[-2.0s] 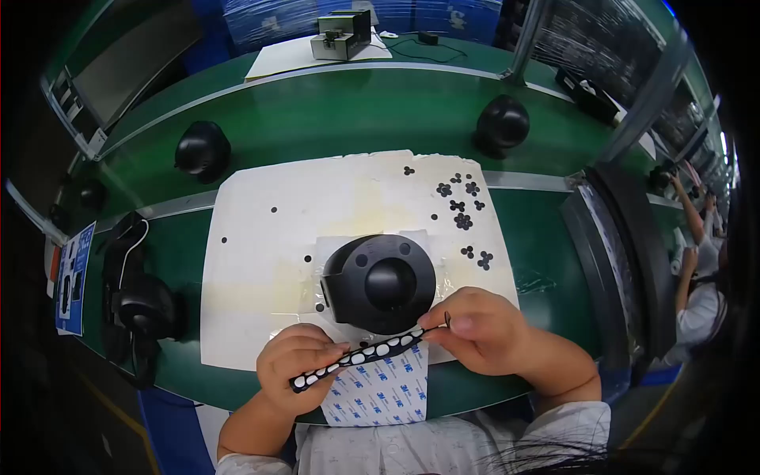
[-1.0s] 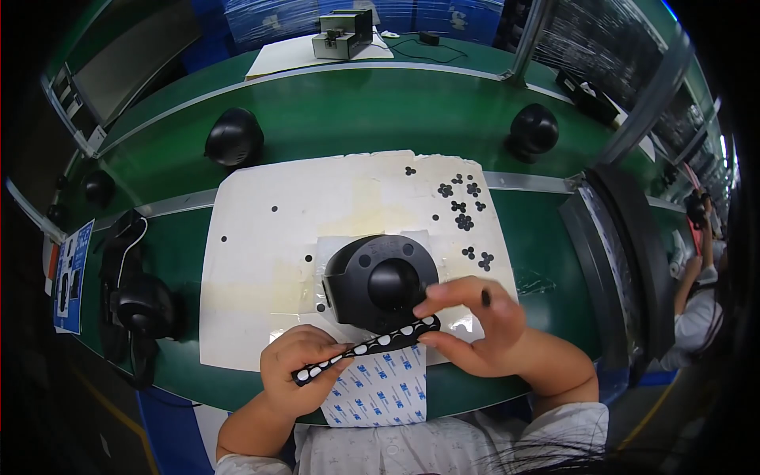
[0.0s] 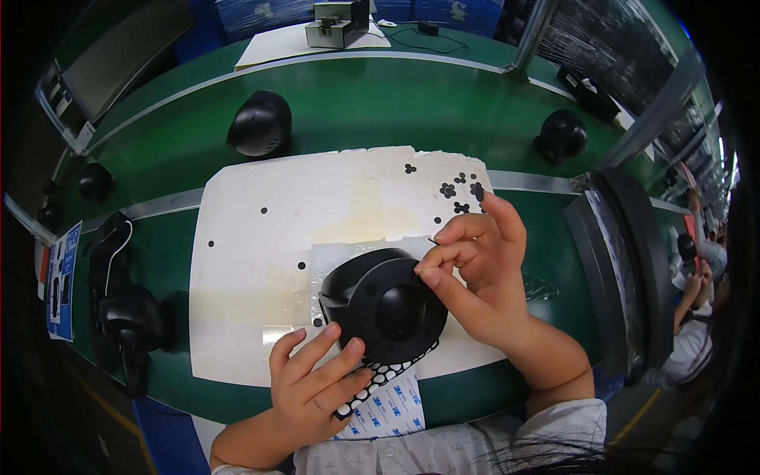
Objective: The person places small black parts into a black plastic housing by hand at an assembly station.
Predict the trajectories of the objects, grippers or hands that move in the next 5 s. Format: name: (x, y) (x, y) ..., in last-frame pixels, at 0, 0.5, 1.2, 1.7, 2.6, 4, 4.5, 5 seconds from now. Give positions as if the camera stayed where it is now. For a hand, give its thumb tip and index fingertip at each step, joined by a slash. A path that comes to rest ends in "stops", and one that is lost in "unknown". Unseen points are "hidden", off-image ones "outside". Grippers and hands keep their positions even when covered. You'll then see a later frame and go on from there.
black strip of adhesive pads: (382, 375) (383, 377) (384, 373) (392, 369) (386, 370) (394, 368) (382, 384) (398, 368)
round black plastic housing: (384, 304) (385, 305) (386, 304) (378, 309) (372, 303) (367, 311) (386, 306) (383, 304)
left hand: (351, 386)/(365, 374) (348, 393)/(364, 382) (353, 388)/(367, 374) (361, 379)/(374, 373) (361, 375)/(367, 371) (373, 382)/(366, 376) (380, 391)/(360, 382) (380, 382)/(361, 379)
right hand: (429, 280)/(481, 192) (431, 281)/(484, 203) (447, 283)/(456, 248) (397, 293)/(410, 208) (410, 346)/(409, 341) (387, 288)/(373, 264) (416, 385)/(409, 368) (449, 319)/(450, 315)

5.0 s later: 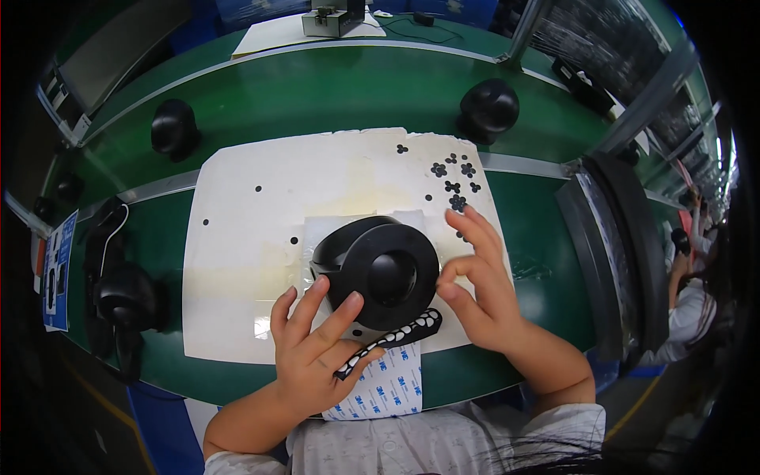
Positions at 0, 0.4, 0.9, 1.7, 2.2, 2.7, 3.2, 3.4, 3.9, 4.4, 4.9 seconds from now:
black strip of adhesive pads: (392, 340) (390, 341) (389, 343) (382, 349) (391, 350) (366, 337) (356, 341) (354, 344) (359, 347) (347, 356) (359, 356)
round black plastic housing: (376, 272) (378, 270) (377, 274) (444, 86) (514, 97) stops
round black plastic housing: (488, 109) (488, 109) (488, 109) (488, 109) (520, 153) (367, 273) stops
left hand: (374, 355)/(355, 351) (372, 353)/(352, 352) (370, 356)/(350, 354) (365, 368)/(362, 356) (367, 365)/(376, 349) (334, 346)/(329, 339) (336, 349)/(330, 343) (346, 350)/(338, 341) (356, 353)/(347, 343) (351, 358)/(346, 351) (353, 365)/(345, 351)
right hand: (442, 288)/(443, 284) (431, 303)/(432, 299) (439, 304)/(442, 268) (454, 137)/(456, 131) (533, 150)/(537, 144) (411, 260)/(411, 218) (413, 336)/(408, 323) (403, 360)/(383, 342) (397, 367)/(381, 362) (378, 391)/(352, 392) (402, 394)/(380, 370)

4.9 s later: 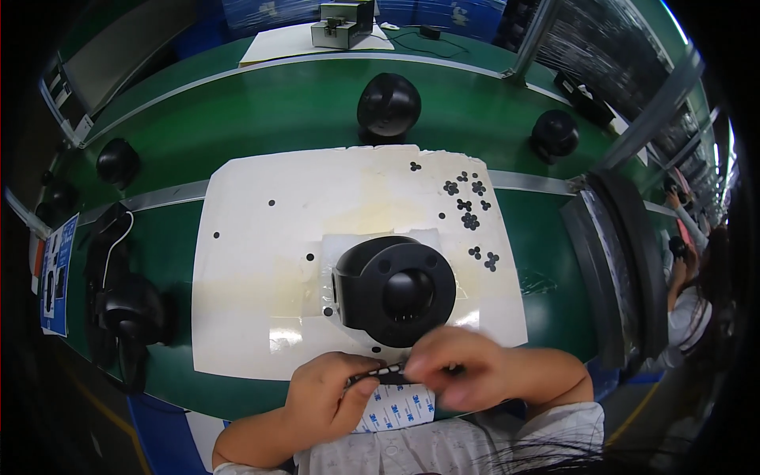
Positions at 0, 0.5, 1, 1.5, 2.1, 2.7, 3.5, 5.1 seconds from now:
black strip of adhesive pads: (386, 372) (410, 366) (411, 365) (411, 366) (411, 365) (405, 365) (390, 372) (414, 355)
round black plastic housing: (393, 291) (394, 290) (393, 288) (381, 289) (376, 289) (374, 290) (394, 287) (397, 289)
left hand: (377, 380)/(369, 367) (379, 386)/(370, 371) (382, 389)/(373, 376) (389, 392)/(374, 376) (388, 392)/(376, 376) (383, 384)/(371, 373) (392, 383)/(382, 369) (371, 374)/(374, 356)
right hand: (428, 405)/(411, 385) (449, 275)/(479, 196) (452, 276)/(480, 231) (407, 274)/(412, 210) (408, 284)/(414, 235) (413, 333)/(413, 331) (408, 370)/(413, 362) (452, 317)/(453, 295)

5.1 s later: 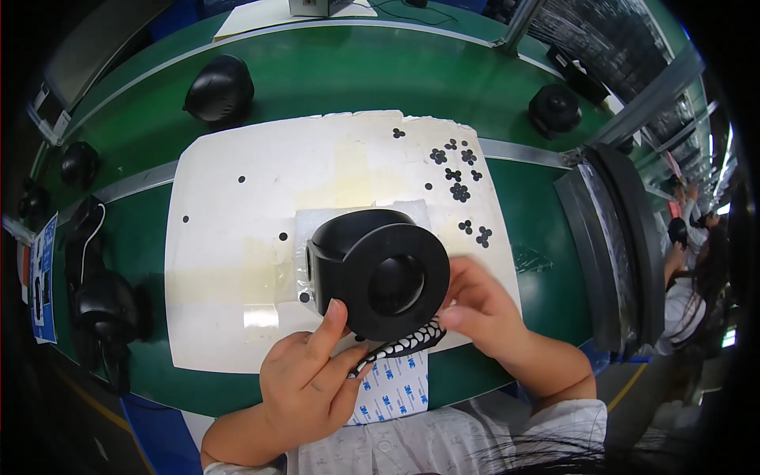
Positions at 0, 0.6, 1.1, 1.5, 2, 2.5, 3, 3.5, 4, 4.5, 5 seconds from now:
black strip of adhesive pads: (400, 346) (398, 343) (390, 347) (395, 347) (402, 346) (401, 348) (393, 363) (377, 373) (371, 374) (372, 374) (411, 341)
round black plastic housing: (379, 274) (502, 55) (593, 108) stops
round black plastic housing: (555, 110) (555, 110) (570, 112) (564, 177) (573, 198) stops
round black plastic housing: (220, 90) (220, 90) (220, 90) (220, 90) (329, 74) (380, 240) (381, 268) stops
left hand: (354, 367)/(356, 348) (350, 364)/(356, 343) (334, 364)/(346, 333) (366, 370)/(376, 345) (363, 358)/(380, 339) (366, 360)/(358, 350) (368, 367)/(353, 363) (385, 388)/(363, 375) (384, 385)/(367, 360) (373, 377)/(367, 365) (365, 371)/(360, 361)
right hand: (442, 305)/(443, 279) (455, 115)/(450, 108) (534, 122)/(545, 126) (535, 218)/(537, 207) (317, 128)/(324, 112) (432, 173)/(417, 184) (414, 374)/(413, 327) (420, 373)/(410, 361) (417, 376)/(406, 374) (407, 413)/(384, 438) (427, 236)/(452, 145)

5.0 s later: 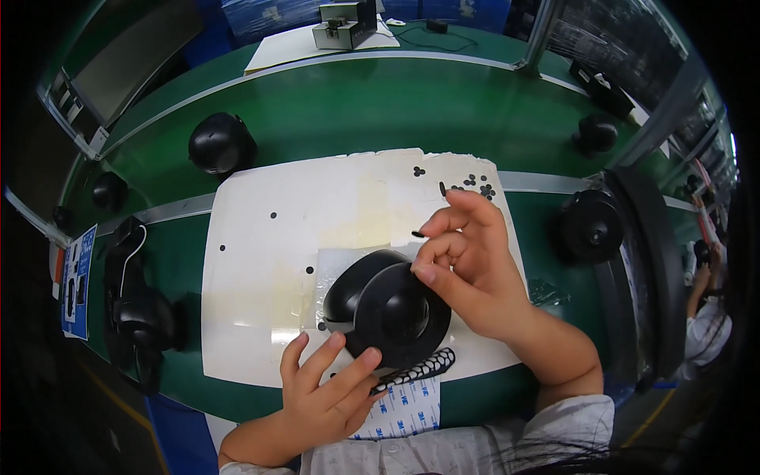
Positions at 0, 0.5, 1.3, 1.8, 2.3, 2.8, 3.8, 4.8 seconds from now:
black strip of adhesive pads: (416, 369) (414, 376) (407, 379) (403, 380) (407, 381) (403, 380) (421, 377) (418, 369)
round black plastic housing: (387, 306) (383, 305) (372, 306) (376, 306) (386, 306) stops
left hand: (370, 393)/(367, 384) (369, 400)/(366, 389) (378, 397)/(371, 386) (380, 395)/(375, 384) stops
right hand: (427, 276)/(446, 192) (424, 289)/(434, 225) (394, 320)/(382, 272) (417, 336)/(405, 331) (424, 356)/(424, 351) (426, 367)/(424, 352) (450, 355)/(453, 346) (449, 335)/(446, 324)

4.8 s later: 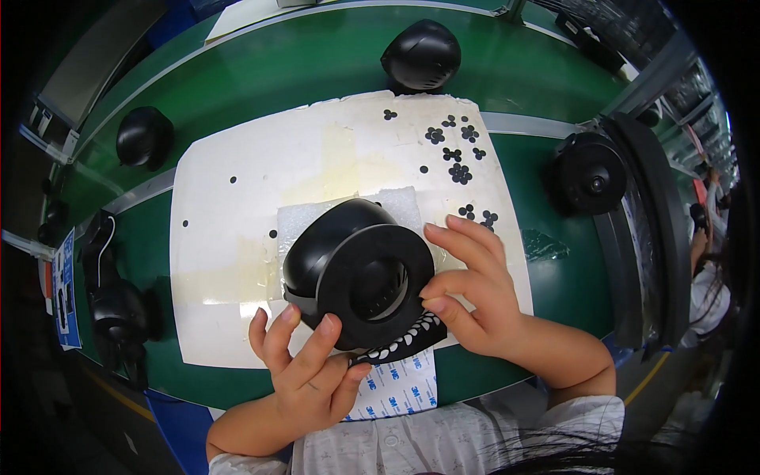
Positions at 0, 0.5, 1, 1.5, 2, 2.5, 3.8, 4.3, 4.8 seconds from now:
black strip of adhesive pads: (401, 341) (403, 341) (401, 341) (403, 343) (391, 343) (378, 353) (365, 383) (349, 385) (365, 379)
round black plastic housing: (359, 272) (358, 273) (355, 271) (383, 32) (419, 22) stops
round black plastic housing: (420, 56) (420, 56) (420, 56) (420, 56) (521, 66) (330, 285) stops
left hand: (364, 369)/(340, 366) (362, 365)/(340, 362) (364, 368)/(344, 356) (372, 375)/(373, 364) (360, 360)/(352, 346) (345, 363)/(332, 351) (367, 425)/(325, 383) (364, 410)/(339, 374) (347, 385)/(340, 374)
right hand: (435, 301)/(430, 288) (395, 261)/(373, 225) (396, 263)/(380, 233) (381, 94)/(384, 84) (503, 83)/(506, 76) (411, 245)/(419, 208) (372, 409)/(353, 404) (370, 393)/(343, 412) (376, 387)/(353, 397)

